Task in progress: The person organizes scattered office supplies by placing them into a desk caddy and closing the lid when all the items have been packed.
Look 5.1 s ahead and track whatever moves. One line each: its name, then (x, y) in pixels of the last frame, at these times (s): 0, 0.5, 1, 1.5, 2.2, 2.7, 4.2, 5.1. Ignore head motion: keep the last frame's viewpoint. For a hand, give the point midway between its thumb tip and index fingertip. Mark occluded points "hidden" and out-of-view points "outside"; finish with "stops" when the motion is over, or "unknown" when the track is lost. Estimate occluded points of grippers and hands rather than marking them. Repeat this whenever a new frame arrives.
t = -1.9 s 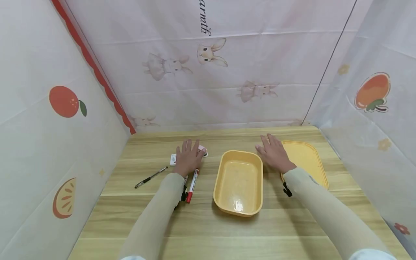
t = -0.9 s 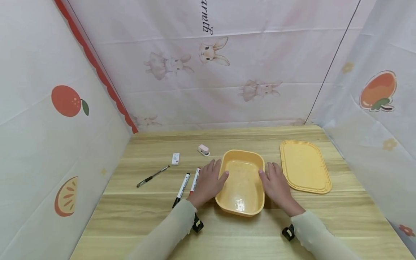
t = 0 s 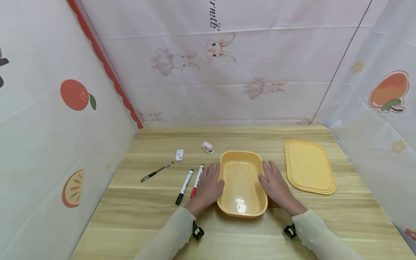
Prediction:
black-capped marker: (185, 186) (185, 186) (185, 186) (185, 186) (185, 186) (185, 186) (183, 185) (200, 178)

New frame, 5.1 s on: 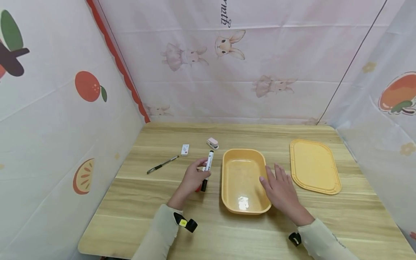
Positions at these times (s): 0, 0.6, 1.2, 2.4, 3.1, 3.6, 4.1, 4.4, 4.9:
black-capped marker: (207, 170) (231, 167) (249, 170) (256, 181) stops
left hand: (207, 165) (230, 161) (247, 164) (253, 167) (245, 158) (221, 150) (185, 153) (183, 155) (195, 164)

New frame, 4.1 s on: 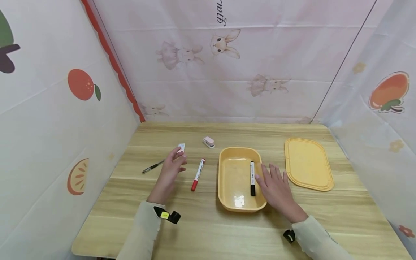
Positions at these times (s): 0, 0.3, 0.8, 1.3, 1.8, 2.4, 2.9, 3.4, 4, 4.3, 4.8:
red-capped marker: (198, 175) (198, 175) (198, 175) (198, 174) (199, 173) (199, 174) (203, 169) (209, 165) (225, 162) (231, 162) (243, 167)
left hand: (181, 152) (179, 155) (192, 163) (197, 168) (199, 170) (199, 174) (202, 166) (208, 162) (223, 159) (230, 159) (242, 165)

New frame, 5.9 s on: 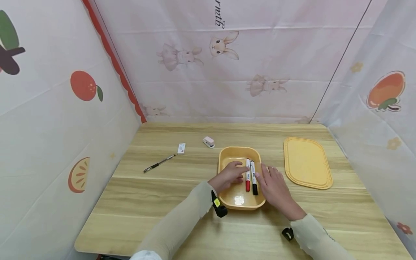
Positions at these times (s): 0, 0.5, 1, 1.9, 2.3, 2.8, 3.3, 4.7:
thin black pen: (160, 163) (160, 163) (160, 163) (160, 163) (160, 163) (160, 162) (161, 162) (170, 165)
left hand: (243, 166) (239, 159) (221, 154) (166, 155) (161, 160) (161, 161) (162, 162) (172, 159)

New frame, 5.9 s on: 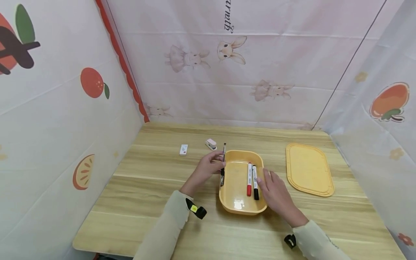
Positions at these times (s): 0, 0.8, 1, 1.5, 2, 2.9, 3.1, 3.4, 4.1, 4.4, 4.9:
thin black pen: (223, 165) (241, 169) (245, 174) (245, 180) stops
left hand: (222, 158) (240, 164) (243, 168) (243, 171) (243, 169) (215, 146) (201, 143) (191, 144) (182, 148) (183, 148) (184, 151)

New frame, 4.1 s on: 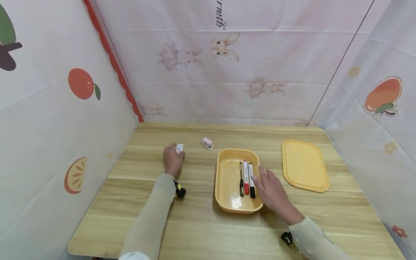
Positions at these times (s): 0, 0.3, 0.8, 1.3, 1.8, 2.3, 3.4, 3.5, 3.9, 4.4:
small white eraser: (179, 149) (180, 149) (181, 149) (181, 149) (196, 147) (217, 155) (238, 173) stops
left hand: (177, 148) (178, 148) (179, 151) (180, 151) (195, 151) (216, 159) (234, 174) (235, 174) (239, 170) (233, 156)

